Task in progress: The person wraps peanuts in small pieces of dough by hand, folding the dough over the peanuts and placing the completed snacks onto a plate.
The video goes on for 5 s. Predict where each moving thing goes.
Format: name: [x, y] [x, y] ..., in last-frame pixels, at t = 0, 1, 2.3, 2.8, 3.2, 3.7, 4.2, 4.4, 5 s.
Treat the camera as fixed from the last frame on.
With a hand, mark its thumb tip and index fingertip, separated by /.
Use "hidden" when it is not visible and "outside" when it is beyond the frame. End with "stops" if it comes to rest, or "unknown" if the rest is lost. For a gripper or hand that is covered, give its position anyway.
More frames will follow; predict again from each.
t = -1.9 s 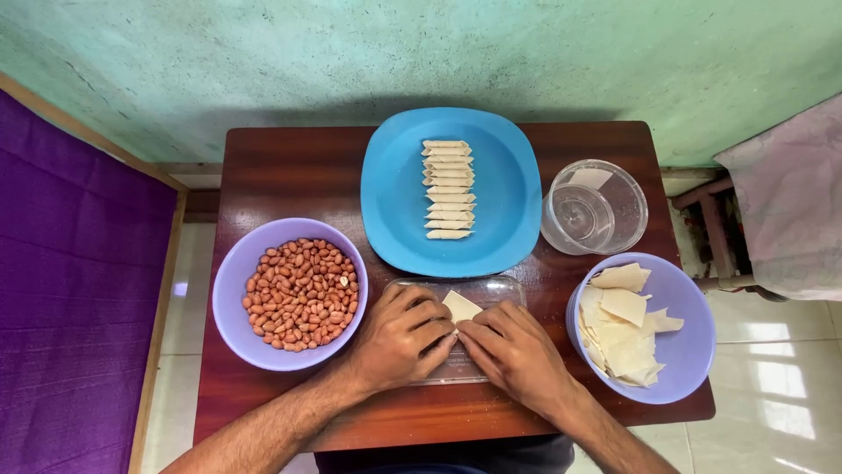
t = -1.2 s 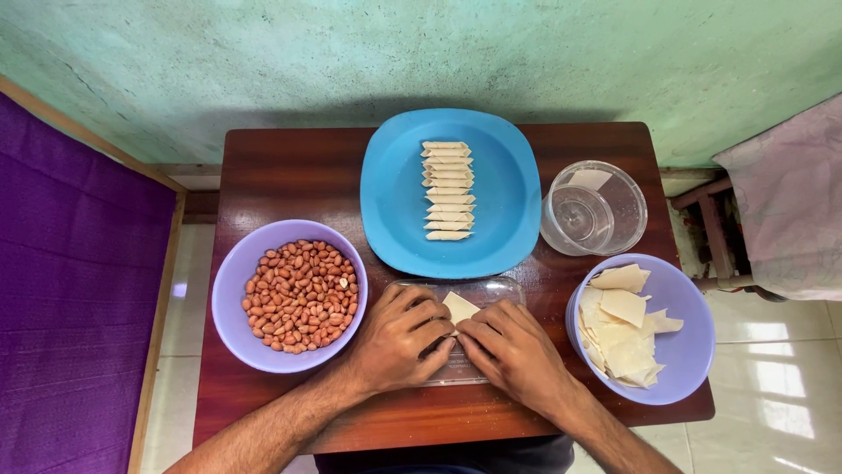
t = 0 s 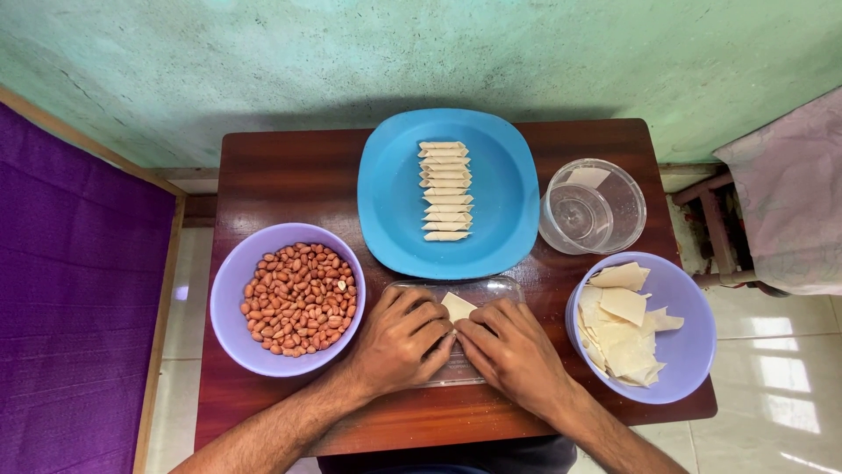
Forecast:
right hand: [460, 338]/[458, 323] [460, 335]/[459, 321] [460, 331]/[458, 318] [460, 330]/[458, 314] [460, 327]/[458, 313] [460, 327]/[458, 314] [459, 325]/[458, 308] [460, 326]/[458, 312] [460, 325]/[458, 305]

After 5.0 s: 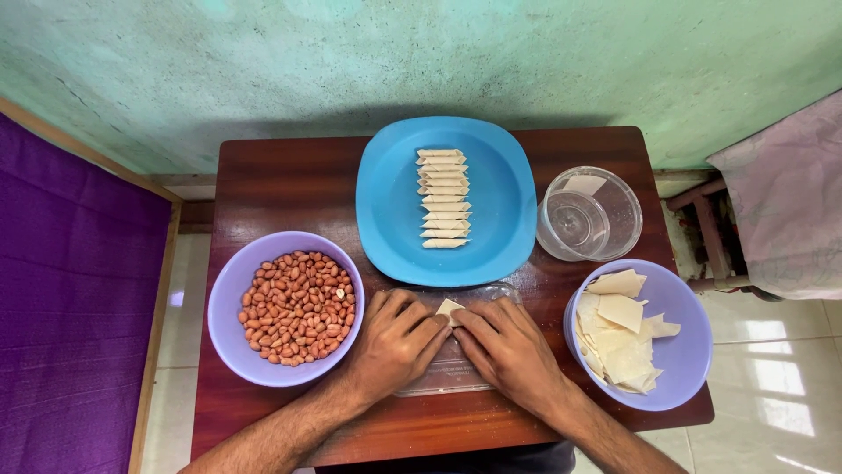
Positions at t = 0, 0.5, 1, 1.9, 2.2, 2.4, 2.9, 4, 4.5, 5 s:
left hand: [449, 322]/[441, 321] [449, 325]/[441, 314] [445, 320]/[438, 317] [446, 322]/[438, 321] [445, 320]/[437, 319] [445, 322]/[438, 317] [444, 317]/[437, 315] [444, 321]/[436, 319] [446, 321]/[431, 324] [459, 349]/[465, 326]
right hand: [458, 332]/[456, 312] [458, 325]/[455, 309] [454, 327]/[453, 312] [455, 329]/[455, 318] [456, 330]/[452, 321] [455, 328]/[452, 315] [459, 324]/[453, 309] [455, 327]/[455, 314] [454, 327]/[457, 317] [461, 348]/[467, 332]

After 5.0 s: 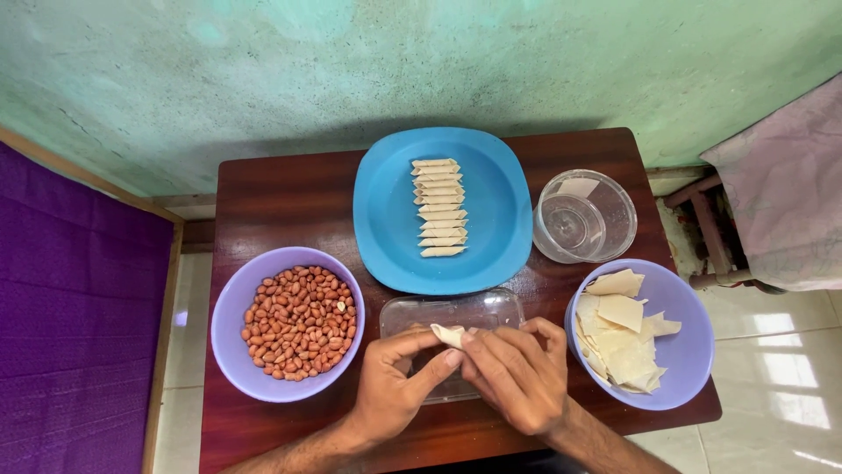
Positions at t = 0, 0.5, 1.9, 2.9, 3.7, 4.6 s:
left hand: [459, 356]/[464, 332] [446, 346]/[454, 338] stops
right hand: [460, 355]/[466, 338] [478, 344]/[486, 324] [595, 266]/[610, 242] [479, 345]/[475, 338] [477, 344]/[471, 334] [478, 342]/[457, 325]

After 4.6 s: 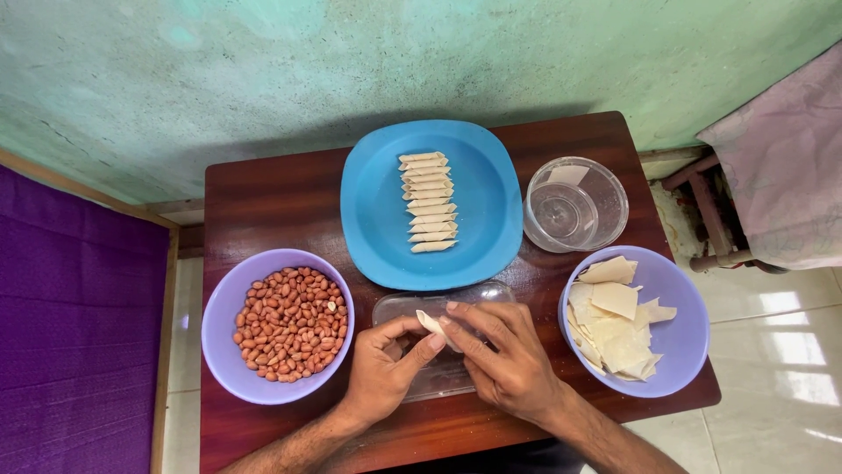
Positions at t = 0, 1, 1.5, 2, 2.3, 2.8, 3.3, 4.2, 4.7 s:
pale dough wrapper roll: [437, 329] [441, 332] [440, 330] [437, 333] [441, 342] [457, 352] [460, 358] [460, 354] [446, 357]
left hand: [443, 340]/[444, 322] [442, 341]/[447, 330] [444, 341]/[446, 323] [442, 347]/[437, 326] [446, 353]/[443, 332] [450, 363]/[449, 349] [451, 367]/[449, 363] [446, 360]/[448, 352] [449, 367]/[435, 337]
right hand: [469, 337]/[446, 322] [468, 332]/[459, 315] [471, 338]/[447, 320] [444, 343]/[443, 328] [451, 346]/[448, 330] [452, 361]/[452, 341] [452, 368]/[446, 345] [453, 368]/[461, 340] [448, 365]/[449, 350]

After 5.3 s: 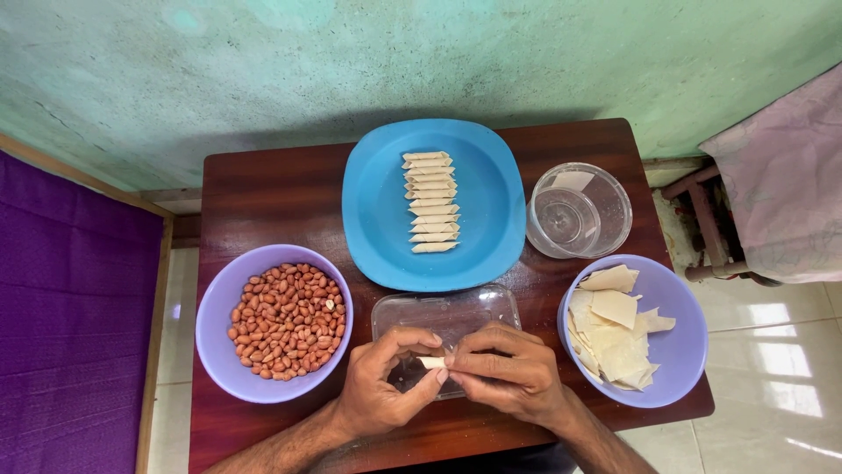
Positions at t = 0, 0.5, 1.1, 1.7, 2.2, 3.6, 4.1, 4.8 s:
pale dough wrapper roll: [441, 362] [449, 362] [458, 361] [449, 350] stops
left hand: [446, 369]/[437, 344] [445, 369]/[440, 338] [446, 366]/[451, 355] [439, 355]/[447, 339] stops
right hand: [448, 368]/[448, 361] [446, 374]/[456, 358] [450, 373]/[472, 342] [450, 363]/[452, 340] stops

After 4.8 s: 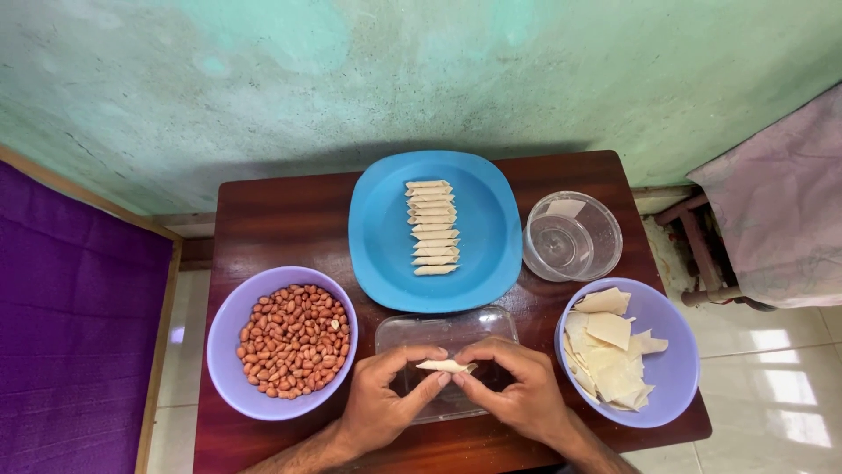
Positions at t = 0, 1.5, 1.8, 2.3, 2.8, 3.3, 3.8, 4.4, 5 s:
pale dough wrapper roll: [445, 366] [434, 275] [435, 275] [442, 278] stops
flat square dough piece: [609, 329] [609, 329] [609, 329] [609, 329] [609, 329] [609, 329] [615, 334] [649, 343] [634, 362]
left hand: [448, 376]/[444, 355] [411, 274]/[403, 275] [408, 273]/[399, 280] [407, 265]/[404, 266] [458, 343]/[416, 347] [486, 355]/[496, 362] [578, 419]/[567, 353] [634, 361]/[640, 312] [629, 357]/[605, 381]
right hand: [454, 376]/[457, 360] [454, 279]/[446, 270] [456, 278]/[448, 271] [464, 258]/[463, 254] [594, 338]/[585, 331] [664, 363]/[648, 343] [613, 366]/[601, 325] [681, 345]/[670, 332] [651, 342]/[631, 340]

